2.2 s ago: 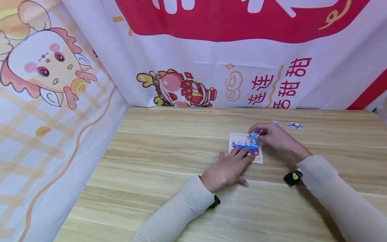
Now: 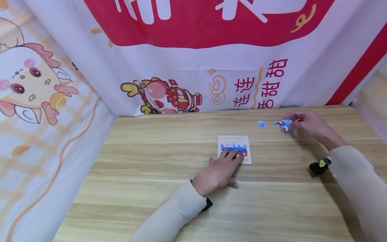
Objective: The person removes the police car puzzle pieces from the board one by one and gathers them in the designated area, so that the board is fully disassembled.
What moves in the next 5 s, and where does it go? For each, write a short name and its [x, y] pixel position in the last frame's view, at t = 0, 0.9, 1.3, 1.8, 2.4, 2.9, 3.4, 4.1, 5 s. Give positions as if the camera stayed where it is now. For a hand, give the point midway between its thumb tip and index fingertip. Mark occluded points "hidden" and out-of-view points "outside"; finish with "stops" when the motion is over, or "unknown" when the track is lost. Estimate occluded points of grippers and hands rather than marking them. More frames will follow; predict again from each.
light blue corner puzzle piece: [287, 124] [295, 124] [295, 124] [296, 124] [296, 124] [296, 124] [296, 124] hidden [296, 125]
right hand: [282, 122] [291, 121] [293, 122] [294, 122] [294, 122] [294, 123] [295, 123] [275, 119] [237, 131]

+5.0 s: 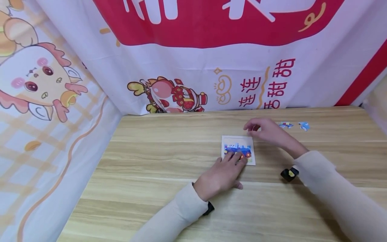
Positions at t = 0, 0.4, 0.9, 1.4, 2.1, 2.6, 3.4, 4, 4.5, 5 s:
dark blue car-front puzzle piece: [229, 147] [229, 147] [228, 147] [228, 148] [228, 148] [228, 147] [229, 146] [241, 140] [255, 137] [266, 135]
right hand: [242, 131] [228, 140] [223, 141] [223, 142] [224, 143] [224, 143] [225, 142] [236, 134] [250, 132] [261, 129]

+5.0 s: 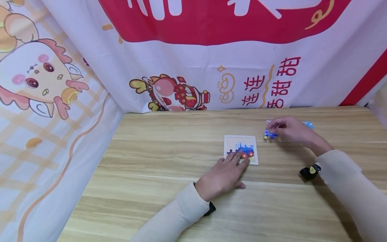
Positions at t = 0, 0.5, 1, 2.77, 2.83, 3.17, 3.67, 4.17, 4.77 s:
right hand: [264, 129] [268, 130] [269, 131] [269, 133] [269, 133] [268, 133] [253, 135] [239, 140] [235, 143]

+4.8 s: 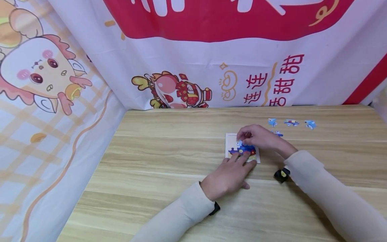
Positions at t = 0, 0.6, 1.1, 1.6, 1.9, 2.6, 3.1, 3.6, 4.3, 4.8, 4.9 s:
blue and white center puzzle piece: [241, 145] [241, 145] [241, 145] [242, 145] [242, 144] [242, 143] [242, 143] [251, 138] [274, 132] [287, 132] [290, 133]
right hand: [236, 141] [236, 140] [236, 140] [236, 140] [237, 139] [237, 141] [237, 140] [246, 134] [268, 127] [282, 128] [285, 128]

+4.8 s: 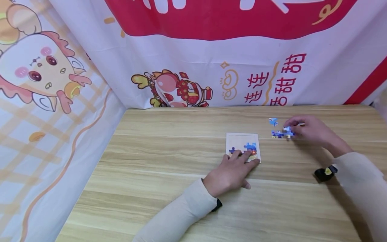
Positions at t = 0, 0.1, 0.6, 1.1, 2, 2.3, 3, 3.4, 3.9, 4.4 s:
right hand: [284, 127] [286, 128] [289, 130] [291, 131] [291, 131] [288, 131] [255, 136] [246, 140] stops

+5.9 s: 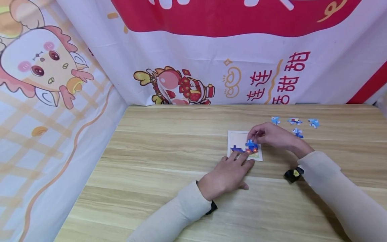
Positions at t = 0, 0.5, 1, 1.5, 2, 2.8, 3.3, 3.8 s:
blue car-rear puzzle piece: [252, 144] [251, 144] [255, 139] [274, 136] [306, 133] [316, 135] stops
right hand: [247, 140] [247, 140] [252, 135] [270, 132] [302, 130] [317, 131] stops

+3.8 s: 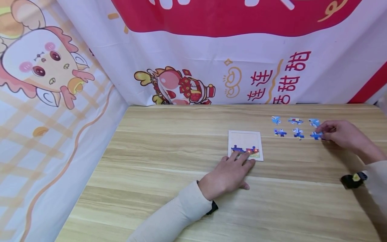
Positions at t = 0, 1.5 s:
right hand: [318, 134] [265, 134]

